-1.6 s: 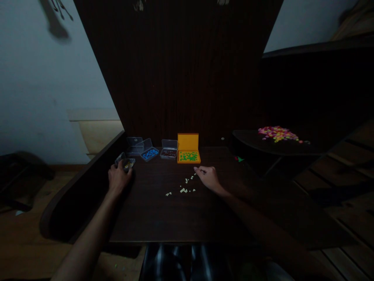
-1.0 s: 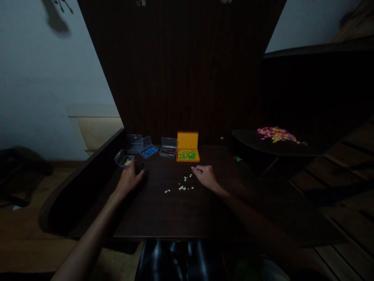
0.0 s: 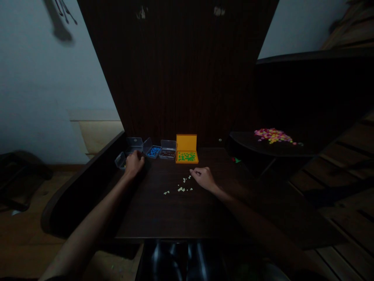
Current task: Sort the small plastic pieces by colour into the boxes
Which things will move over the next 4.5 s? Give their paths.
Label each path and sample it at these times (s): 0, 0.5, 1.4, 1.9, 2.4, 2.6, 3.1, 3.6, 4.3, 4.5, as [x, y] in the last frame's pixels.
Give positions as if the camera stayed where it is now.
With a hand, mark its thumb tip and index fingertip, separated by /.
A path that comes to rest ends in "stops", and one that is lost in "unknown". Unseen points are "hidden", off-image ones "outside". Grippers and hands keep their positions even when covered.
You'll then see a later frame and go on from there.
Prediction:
larger clear hinged box: [135, 145] [135, 146] [134, 141] [144, 133] [180, 157] [183, 160] [185, 162] [184, 164] [176, 160] [176, 161]
left hand: [142, 158]/[142, 155] [138, 157]/[138, 156] [137, 151]/[139, 149] [149, 146]/[153, 145] [182, 171]/[184, 170] [185, 176]/[187, 175] [181, 172]/[183, 164] [180, 175]/[180, 156] [173, 169]/[171, 153] [174, 169]/[172, 154]
right hand: [191, 170]/[196, 180] [195, 165]/[197, 174] [196, 164]/[197, 173] [195, 165]/[195, 173] [186, 177]/[189, 158] [186, 178]/[186, 162] [188, 176]/[190, 161] [190, 180]/[192, 159] [194, 173]/[189, 172] [193, 174]/[191, 175]

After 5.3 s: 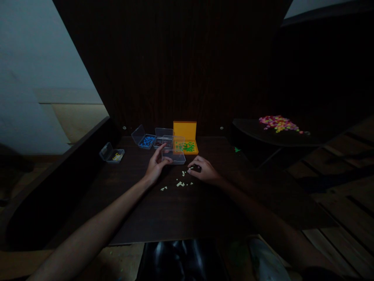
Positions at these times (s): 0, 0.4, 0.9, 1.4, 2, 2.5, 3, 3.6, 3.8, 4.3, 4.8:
larger clear hinged box: [174, 151] [173, 151] [173, 151] [173, 152] [173, 152] [175, 151] [175, 151] [183, 157] [189, 162] [190, 162] [187, 159]
pinch of pale plastic pieces: [189, 170] [190, 170] [189, 170] [189, 172] [191, 172] [190, 173] [191, 168] [194, 162] [194, 164] [193, 167] [190, 164]
left hand: [169, 161]/[166, 144] [170, 161]/[166, 144] [170, 160]/[166, 144] [170, 161]/[166, 144] [171, 161]/[166, 144] [173, 162]/[167, 144] [174, 162]/[168, 145] [181, 168]/[176, 150] [187, 174]/[183, 154] [190, 174]/[184, 154] [186, 172]/[180, 153]
right hand: [189, 171]/[188, 168] [191, 172]/[188, 169] [190, 171]/[186, 171] [190, 172]/[186, 171] [190, 174]/[188, 173] [190, 173]/[189, 175] [191, 172]/[190, 175] [195, 163]/[194, 164] [194, 164]/[193, 166] [192, 167]/[191, 169] [195, 160]/[193, 161]

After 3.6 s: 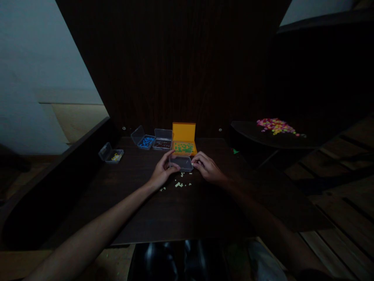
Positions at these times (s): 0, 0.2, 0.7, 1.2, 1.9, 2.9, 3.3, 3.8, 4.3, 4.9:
larger clear hinged box: [182, 158] [187, 162] [188, 163] [185, 160] [181, 159] [182, 159] [183, 159] [182, 160] [178, 156] [177, 155]
pinch of pale plastic pieces: [192, 163] [192, 164] [191, 167] [189, 164] [185, 160] [186, 163] [186, 163] [186, 163] [183, 161] [181, 160]
left hand: [179, 168]/[175, 151] [186, 174]/[182, 154] [188, 175]/[182, 155] [184, 172]/[179, 154] [179, 169]/[175, 153] [179, 170]/[176, 154] [179, 170]/[176, 154] [179, 170]/[176, 154] [176, 166]/[172, 151] [174, 164]/[170, 150]
right hand: [193, 163]/[192, 165] [193, 164]/[191, 167] [190, 168]/[190, 169] [193, 161]/[191, 162] [190, 171]/[186, 164] [190, 172]/[188, 171] [190, 173]/[188, 172] [190, 173]/[189, 171] [185, 187]/[182, 181] [183, 187]/[179, 184]

